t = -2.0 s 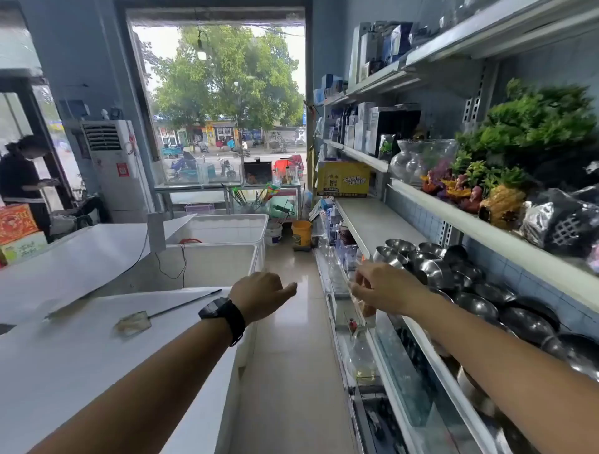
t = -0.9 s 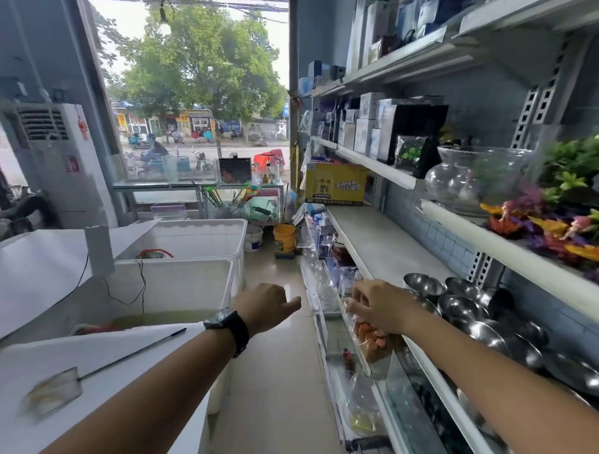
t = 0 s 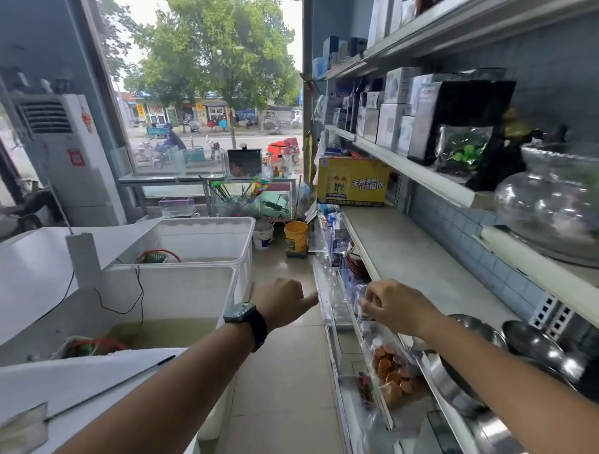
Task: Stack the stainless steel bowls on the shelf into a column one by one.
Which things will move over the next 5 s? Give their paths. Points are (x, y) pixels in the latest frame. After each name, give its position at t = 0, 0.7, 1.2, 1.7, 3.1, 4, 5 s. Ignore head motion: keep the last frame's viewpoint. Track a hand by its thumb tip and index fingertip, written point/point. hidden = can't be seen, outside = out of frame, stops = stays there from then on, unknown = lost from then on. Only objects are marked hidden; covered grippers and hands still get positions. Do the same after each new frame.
stainless steel bowl: (461, 365) (461, 365) (461, 365) (461, 365) (461, 365) (461, 365) (482, 360)
left hand: (316, 289)/(289, 306) (314, 255)/(291, 267) (344, 247)/(324, 253) (383, 236)/(365, 243) (459, 292)/(449, 293) (463, 307)/(463, 307) (469, 317)/(473, 327)
right hand: (359, 299)/(372, 306) (348, 263)/(360, 270) (381, 258)/(391, 264) (409, 250)/(419, 257) (490, 338)/(508, 365) (469, 369)/(489, 402) (461, 368)/(466, 400)

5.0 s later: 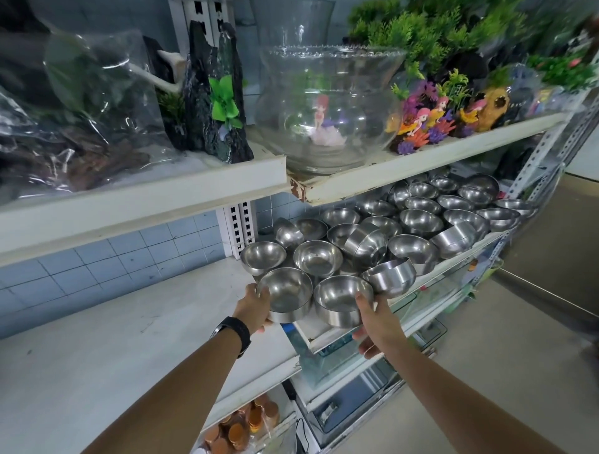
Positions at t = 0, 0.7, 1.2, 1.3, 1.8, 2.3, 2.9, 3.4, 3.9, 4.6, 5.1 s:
stainless steel bowl: (285, 294) (282, 296) (261, 309) (254, 314) (223, 338) (213, 358) (217, 381) (218, 388) stops
stainless steel bowl: (343, 301) (343, 303) (335, 299) (326, 298) (280, 299) (239, 313) (211, 343) (202, 356) (201, 358) (199, 360) (195, 350)
left hand: (265, 288)/(264, 291) (258, 288)/(265, 295) (232, 299)/(238, 309) (224, 309)/(232, 321) (185, 339)/(198, 346) (166, 361)/(182, 364) (164, 365)/(183, 368) (158, 368)/(179, 387) (155, 369)/(178, 389) (153, 369)/(179, 390) (149, 364)/(158, 380)
right hand: (358, 292)/(366, 298) (366, 298)/(368, 295) (361, 290)/(358, 288) (353, 290)/(345, 291) (307, 283)/(297, 298) (268, 290)/(262, 319) (238, 307)/(225, 323) (232, 318)/(221, 322) (231, 320)/(227, 324) (228, 324)/(224, 329) (228, 316)/(234, 328)

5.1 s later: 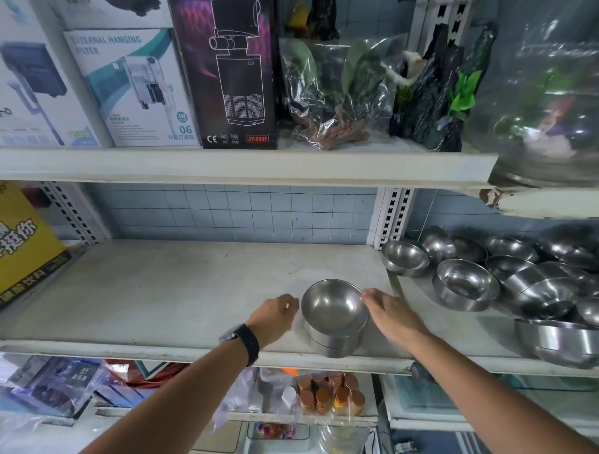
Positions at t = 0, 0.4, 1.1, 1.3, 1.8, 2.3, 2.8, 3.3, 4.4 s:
stainless steel bowl: (465, 285) (465, 285) (465, 285) (465, 285) (465, 285) (465, 285) (467, 283) (460, 287) (442, 285)
stainless steel bowl: (559, 342) (559, 342) (559, 342) (559, 342) (559, 342) (559, 342) (565, 333) (569, 334) (532, 337)
left hand: (295, 297)/(296, 312) (334, 245)/(320, 253) (449, 277)/(433, 284) (468, 287)/(444, 292) (457, 284)/(434, 294) (452, 282)/(429, 278) (448, 281)/(430, 267) (438, 280)/(426, 276) (409, 271)/(405, 278)
right hand: (365, 289)/(363, 303) (413, 263)/(425, 269) (557, 314)/(577, 322) (580, 327)/outside outside (589, 319)/outside (587, 319)/outside (596, 326)/outside (576, 323)/(559, 347)

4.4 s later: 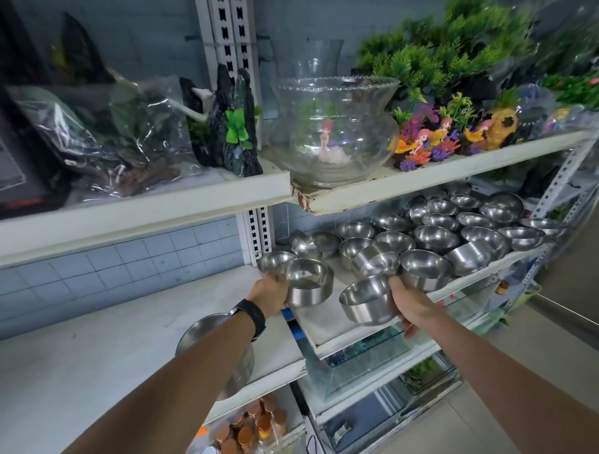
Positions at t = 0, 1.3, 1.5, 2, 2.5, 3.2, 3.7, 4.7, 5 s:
stainless steel bowl: (306, 282) (185, 321) (197, 328) (210, 346) (216, 362) (219, 361) (217, 351) stops
stainless steel bowl: (369, 301) (257, 275) (250, 275) (228, 297) (206, 323) (202, 326) (205, 326) stops
left hand: (278, 280)/(278, 286) (146, 323)/(162, 320) (156, 324)/(170, 327) (167, 336)/(180, 328) (162, 334)/(173, 362) (155, 338)/(173, 364) (158, 343)/(170, 364) (224, 246)/(208, 263) (280, 247)/(265, 259)
right hand: (393, 277)/(391, 299) (290, 257)/(281, 282) (285, 257)/(274, 279) (262, 273)/(247, 282) (242, 295)/(229, 305) (239, 296)/(237, 315) (239, 296)/(244, 315) (322, 251)/(337, 260) (371, 253)/(383, 260)

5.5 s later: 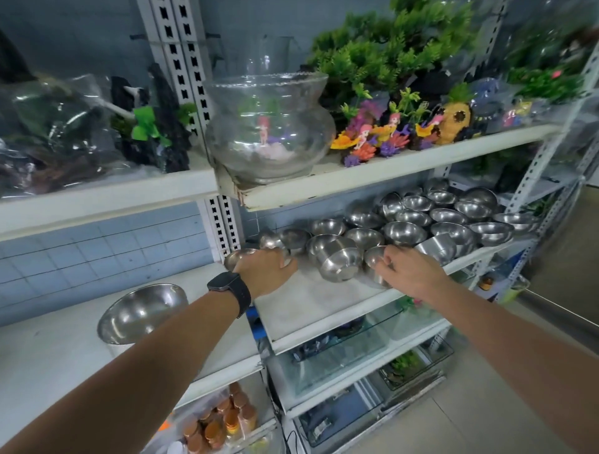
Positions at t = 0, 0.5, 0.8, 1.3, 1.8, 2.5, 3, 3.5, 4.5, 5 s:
stainless steel bowl: (378, 263) (378, 263) (378, 263) (378, 263) (378, 263) (378, 263) (384, 266) (385, 266) (385, 285) (380, 300)
left hand: (295, 257)/(276, 272) (328, 260)/(315, 268) (323, 253)/(311, 263) (323, 251)/(313, 262) (362, 260)/(352, 269) (390, 267)/(374, 278) (380, 264)/(368, 282) (379, 266)/(383, 279) (369, 269)/(374, 296) (363, 279)/(365, 310)
right hand: (378, 258)/(389, 265) (405, 260)/(419, 268) (410, 254)/(424, 264) (420, 249)/(434, 261) (461, 246)/(473, 258) (460, 237)/(484, 261) (445, 227)/(458, 238) (436, 226)/(449, 236) (459, 232)/(455, 250) (455, 235)/(450, 256)

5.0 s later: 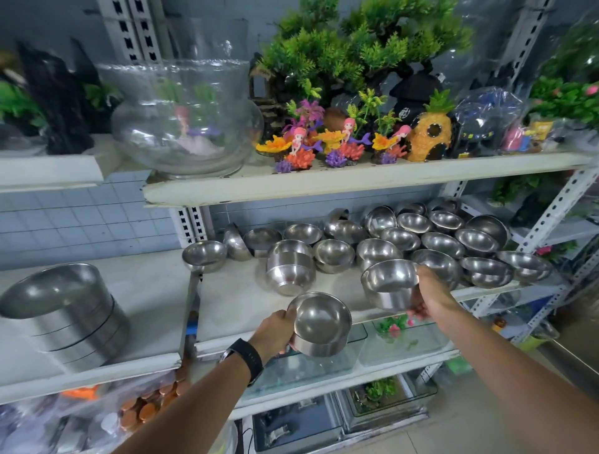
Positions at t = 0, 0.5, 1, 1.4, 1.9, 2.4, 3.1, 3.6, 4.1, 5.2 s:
stainless steel bowl: (319, 324) (265, 304) (176, 288) (106, 275) (38, 271) (22, 279) (35, 285) (36, 302) (44, 300) (22, 303)
stainless steel bowl: (391, 284) (342, 268) (284, 265) (231, 264) (200, 262) (166, 251) (109, 237) (65, 257) (62, 260) (53, 262)
left hand: (296, 298)/(295, 332) (233, 291)/(243, 300) (130, 287)/(152, 300) (50, 267)/(75, 283) outside/(3, 285) outside outside outside outside/(15, 286) outside/(11, 290)
right hand: (421, 269)/(410, 292) (368, 257)/(360, 274) (306, 249)/(298, 265) (250, 247)/(242, 267) (213, 247)/(210, 264) (181, 234)/(175, 254) (126, 215)/(116, 237) (84, 232)/(78, 250) (81, 240)/(71, 259) (73, 234)/(62, 251)

